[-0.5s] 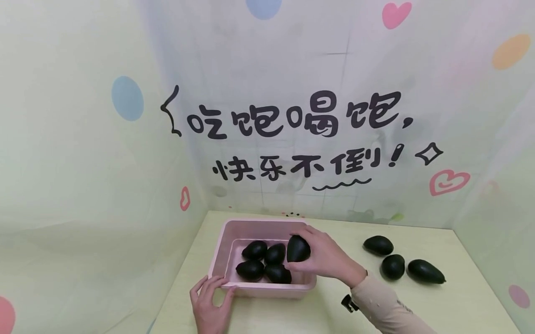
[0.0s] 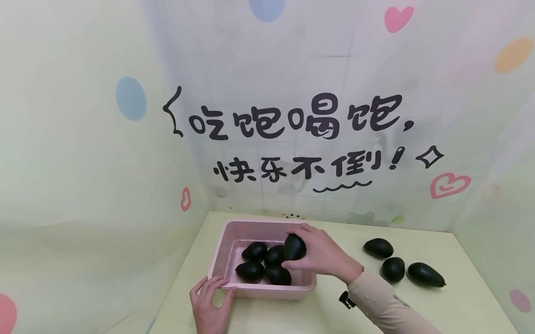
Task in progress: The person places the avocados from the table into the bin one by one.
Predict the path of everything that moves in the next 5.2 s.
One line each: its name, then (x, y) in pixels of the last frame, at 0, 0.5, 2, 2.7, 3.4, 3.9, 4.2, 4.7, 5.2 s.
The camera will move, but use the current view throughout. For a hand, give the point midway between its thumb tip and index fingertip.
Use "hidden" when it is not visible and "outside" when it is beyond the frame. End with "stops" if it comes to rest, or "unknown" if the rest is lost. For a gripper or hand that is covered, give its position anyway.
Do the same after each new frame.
dark green avocado: (294, 248) (290, 245) (292, 269) stops
right hand: (276, 247) (273, 243) (284, 235) (294, 234) (297, 240) (301, 245) (304, 249) (311, 254) (323, 258)

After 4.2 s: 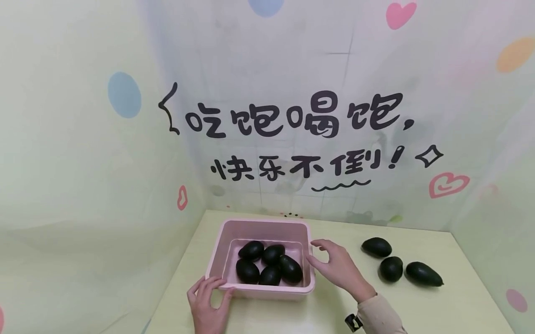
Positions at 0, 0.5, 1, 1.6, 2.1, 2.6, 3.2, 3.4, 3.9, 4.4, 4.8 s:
right hand: (302, 249) (309, 254) (321, 257) (341, 257) (348, 257) (361, 260) (367, 263) (371, 262) (374, 266) (380, 264) (381, 266)

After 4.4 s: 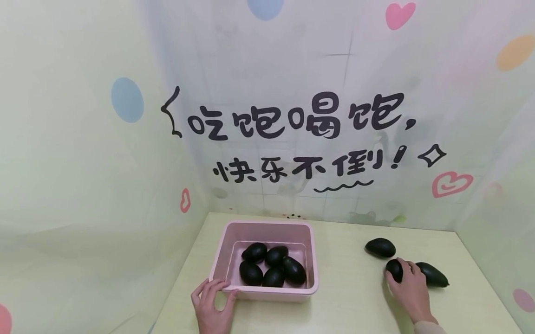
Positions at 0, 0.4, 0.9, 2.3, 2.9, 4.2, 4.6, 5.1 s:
dark green avocado: (396, 270) (396, 270) (396, 271) (395, 273) (395, 275) (390, 275) (386, 272) (384, 270)
right hand: (384, 265) (386, 266) (387, 267) (386, 268) (385, 269) (380, 271) (376, 268) (373, 267)

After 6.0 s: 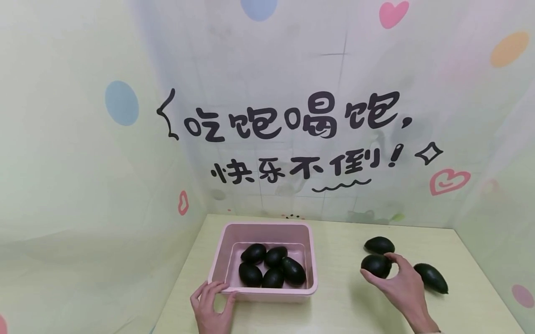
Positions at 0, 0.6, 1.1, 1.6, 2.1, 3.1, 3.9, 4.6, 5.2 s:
dark green avocado: (376, 266) (369, 267) (358, 269) (351, 269) (341, 272) (333, 269) (323, 264) (312, 260) (306, 258)
right hand: (366, 262) (358, 264) (347, 264) (340, 265) (330, 270) (320, 267) (310, 262) (300, 258) (293, 256)

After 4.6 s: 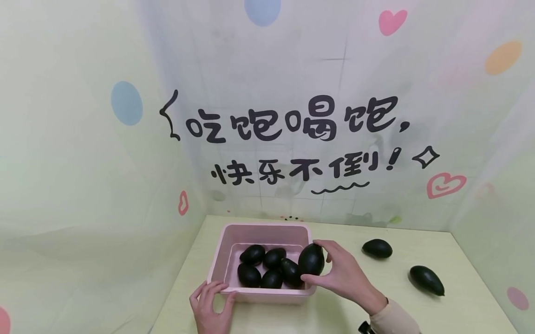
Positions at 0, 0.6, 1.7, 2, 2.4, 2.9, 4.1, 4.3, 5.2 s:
dark green avocado: (311, 261) (305, 259) (296, 254) (293, 254) (291, 257) (289, 250) (292, 264) stops
right hand: (299, 258) (292, 257) (283, 252) (281, 253) (278, 256) (277, 247) (298, 237) (302, 238) (321, 238)

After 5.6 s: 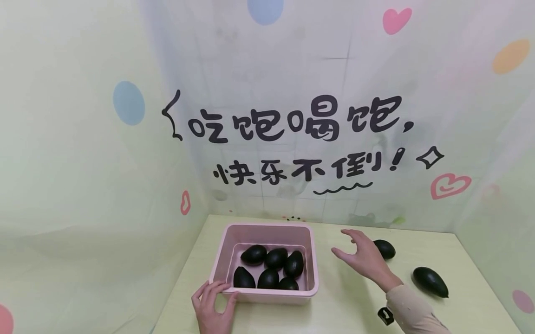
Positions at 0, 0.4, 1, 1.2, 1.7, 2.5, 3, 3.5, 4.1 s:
right hand: (330, 239) (335, 239) (345, 240) (349, 241) (356, 243) (365, 244) (367, 244) stops

